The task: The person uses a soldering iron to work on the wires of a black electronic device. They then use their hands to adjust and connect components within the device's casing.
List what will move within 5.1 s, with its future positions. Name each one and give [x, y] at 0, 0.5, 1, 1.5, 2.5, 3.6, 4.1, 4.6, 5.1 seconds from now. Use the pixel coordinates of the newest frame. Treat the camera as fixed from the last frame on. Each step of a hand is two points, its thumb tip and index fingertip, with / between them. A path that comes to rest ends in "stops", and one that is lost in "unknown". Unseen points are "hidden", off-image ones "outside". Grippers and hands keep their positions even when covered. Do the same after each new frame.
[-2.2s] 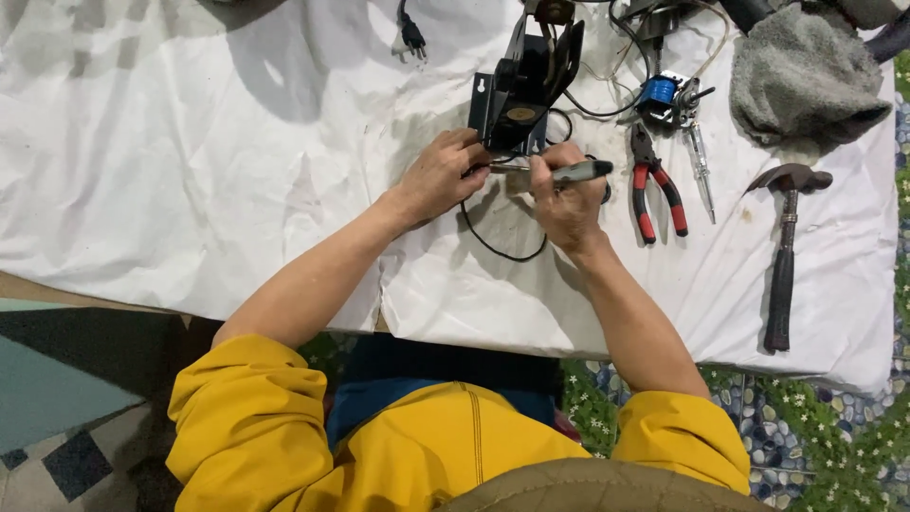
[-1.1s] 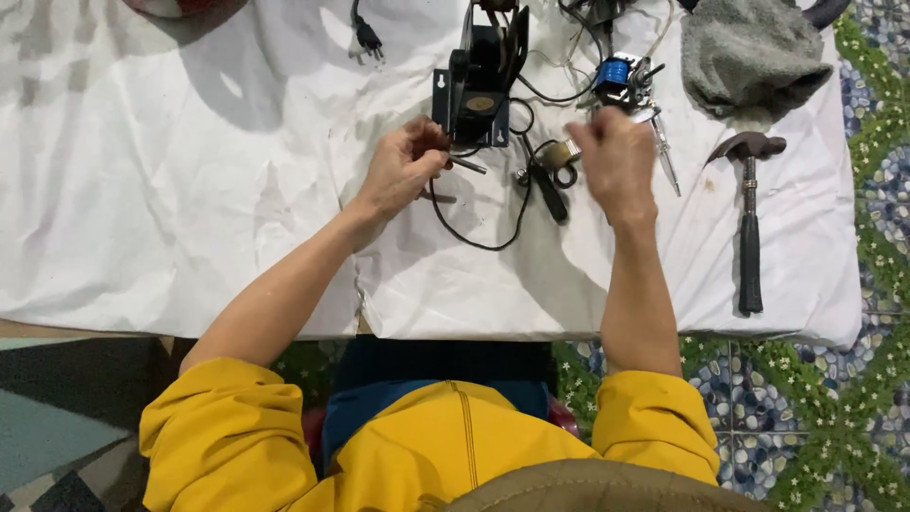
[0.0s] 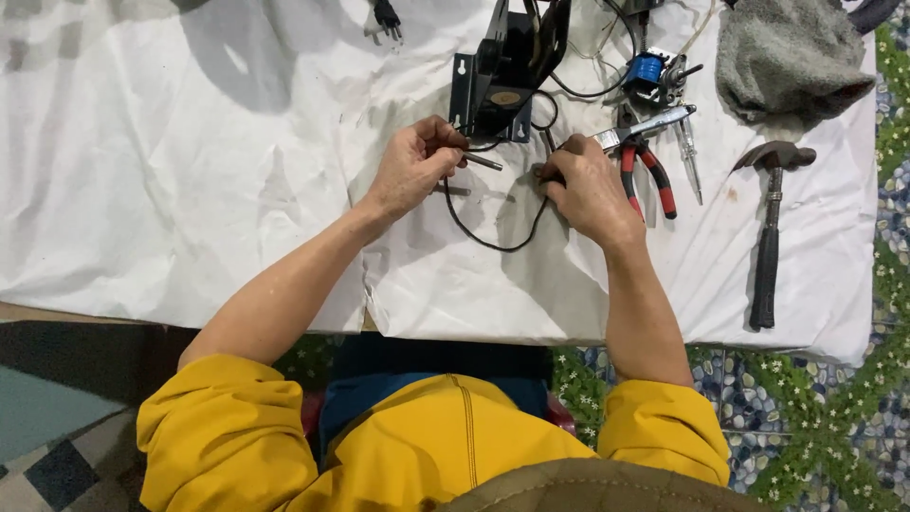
long metal bolt: [479, 159] [481, 155] [464, 84] [478, 36] [505, 37] [522, 49] [523, 44] stops
black fan wall-mount base with cord: [506, 81] [506, 81] [506, 81] [506, 81] [523, 74] [505, 82] [505, 80] stops
left hand: [460, 155]/[467, 144] [462, 148]/[466, 139] [430, 82]/[438, 66] [446, 35]/[451, 24] [475, 53]/[476, 26] [489, 53]/[488, 42] [494, 55]/[494, 44] [493, 54]/[493, 42] [489, 53]/[484, 44]
right hand: [548, 190]/[547, 179] [547, 192]/[554, 178] [570, 134]/[572, 106] [615, 27]/[601, 20] [599, 47]/[589, 33] [583, 46]/[580, 30] [584, 46]/[579, 27] [580, 47]/[577, 29] [576, 48]/[574, 28]

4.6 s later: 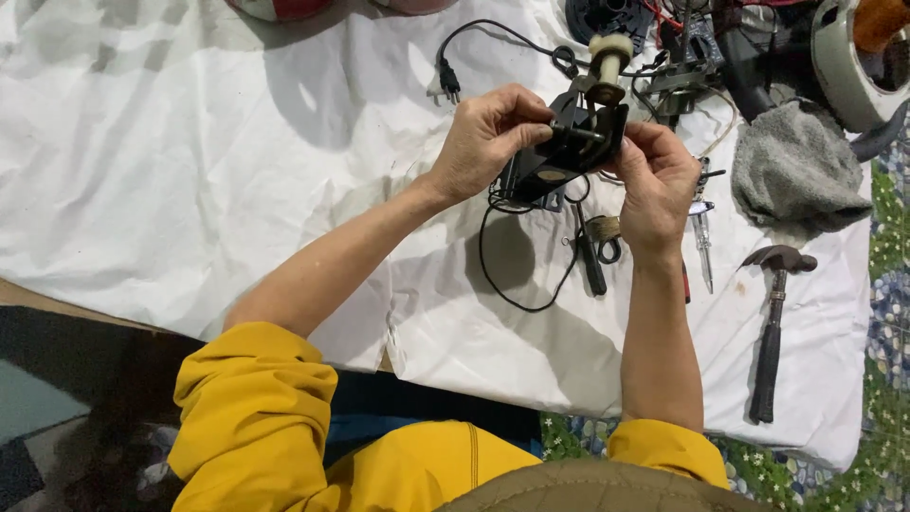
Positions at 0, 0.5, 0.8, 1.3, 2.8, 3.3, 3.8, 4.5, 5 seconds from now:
left hand: [549, 134]/[551, 125] [545, 133]/[544, 125] [545, 132]/[544, 129] [545, 136]/[549, 124] [545, 138]/[545, 132] [545, 142]/[540, 132] [545, 146]/[537, 137] [548, 159]/[533, 147] [546, 139]/[534, 135]
right hand: [618, 140]/[615, 127] [614, 141]/[613, 126] [619, 138]/[615, 126] [620, 139]/[615, 126] [616, 138]/[611, 130] [618, 141]/[620, 131] [618, 144]/[621, 139] [622, 145]/[626, 151] [615, 146]/[619, 152]

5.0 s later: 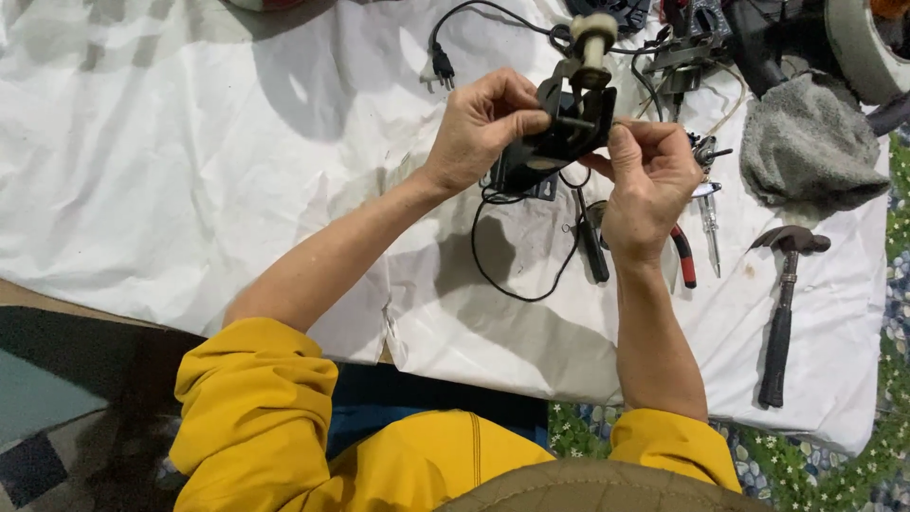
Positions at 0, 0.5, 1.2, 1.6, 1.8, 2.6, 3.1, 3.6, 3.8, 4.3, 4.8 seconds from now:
black fan wall-mount base with cord: [549, 144] [551, 143] [556, 149] [557, 149] [560, 147] [566, 138] [550, 136] stops
left hand: [544, 124]/[531, 120] [538, 122]/[545, 118] [541, 137]/[541, 122] [555, 119]/[545, 121] [552, 124]/[543, 112] [597, 156]/[552, 104] [582, 151]/[555, 104] [575, 147]/[550, 105] stops
right hand: [617, 129]/[622, 135] [615, 130]/[616, 134] [625, 127]/[623, 129] [622, 126]/[618, 122] [627, 124]/[622, 122] [615, 129]/[613, 134] [611, 131]/[611, 134] [604, 137]/[602, 127] [598, 143]/[601, 117] [609, 134]/[611, 117] [605, 135]/[603, 117]

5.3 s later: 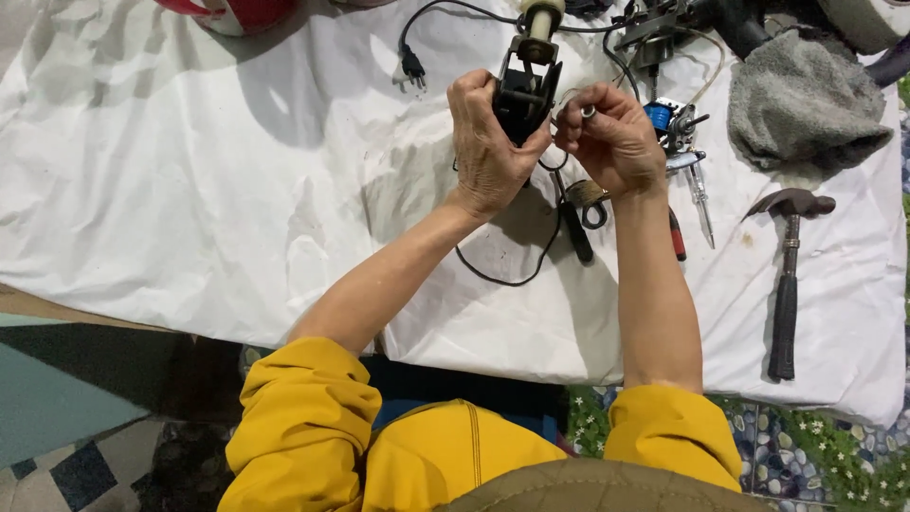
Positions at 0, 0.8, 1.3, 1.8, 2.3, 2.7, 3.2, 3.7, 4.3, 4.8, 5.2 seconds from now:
small metal nut: [587, 112] [561, 106] stops
right hand: [587, 116]/[585, 103] [565, 111]/[565, 96] [566, 115]/[564, 100] [557, 109]/[557, 106] [558, 125]/[563, 92] [560, 118]/[571, 84] [559, 114]/[559, 99] [567, 96]/[565, 98] [589, 132]/[563, 112] [587, 124]/[566, 102] [589, 122]/[567, 105]

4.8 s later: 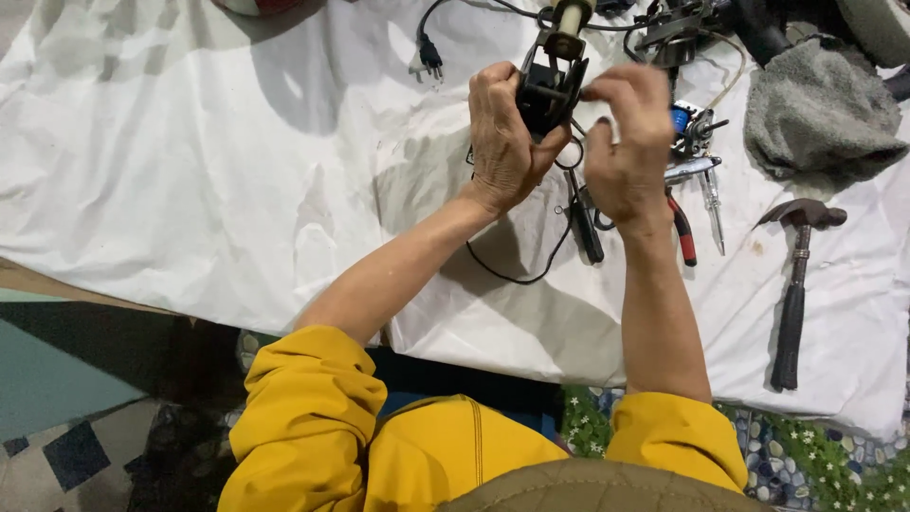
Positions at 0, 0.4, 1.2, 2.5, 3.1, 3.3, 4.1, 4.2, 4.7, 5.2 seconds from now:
long metal bolt: [547, 92] [545, 95] [546, 93] [546, 96] [541, 112] [544, 112] [539, 112] stops
black fan wall-mount base with cord: [540, 112] [538, 114] [539, 114] [538, 116] [522, 142] [528, 142] stops
small metal nut: [579, 97] [576, 99] [577, 100] hidden hidden [577, 116] [571, 120] stops
left hand: [563, 120]/[526, 78] [561, 114]/[523, 78] [564, 120]/[526, 76] [575, 128]/[526, 82] [503, 130]/[496, 93] [515, 115]/[520, 94] [551, 140]/[517, 106] [550, 141]/[519, 105] stops
right hand: [607, 120]/[586, 96] [607, 118]/[586, 99] [573, 109]/[583, 95] [575, 104]/[576, 94] [584, 144]/[578, 138] [596, 114]/[580, 121] [577, 119]/[575, 131] [573, 125]/[575, 130] [575, 124]/[570, 135] [572, 136]/[574, 122]

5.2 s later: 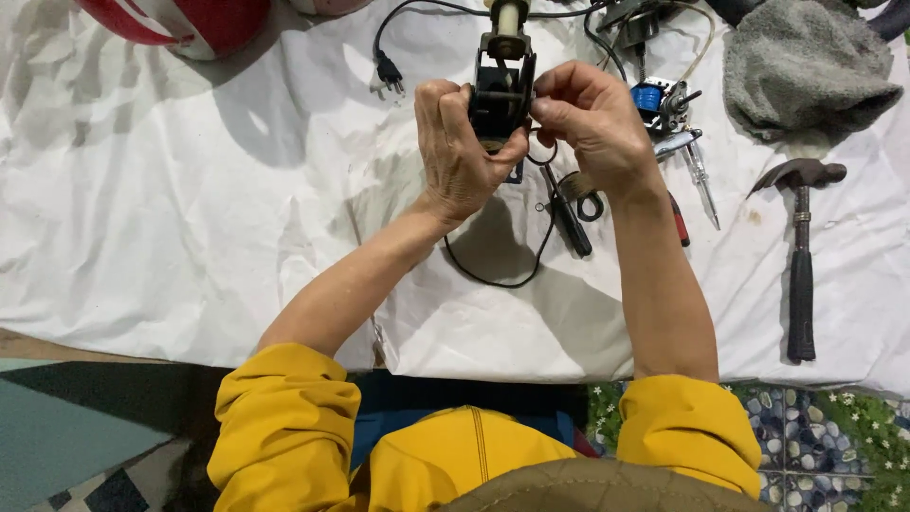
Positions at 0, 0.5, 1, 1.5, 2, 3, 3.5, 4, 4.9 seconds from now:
right hand: [538, 109]/[538, 94] [539, 108]/[539, 99] [535, 112]/[539, 94] [550, 110]/[544, 81] [533, 118]/[542, 91] [548, 98]/[547, 91] [532, 126]/[543, 102] [539, 105]/[541, 108] [528, 229]/[528, 219]

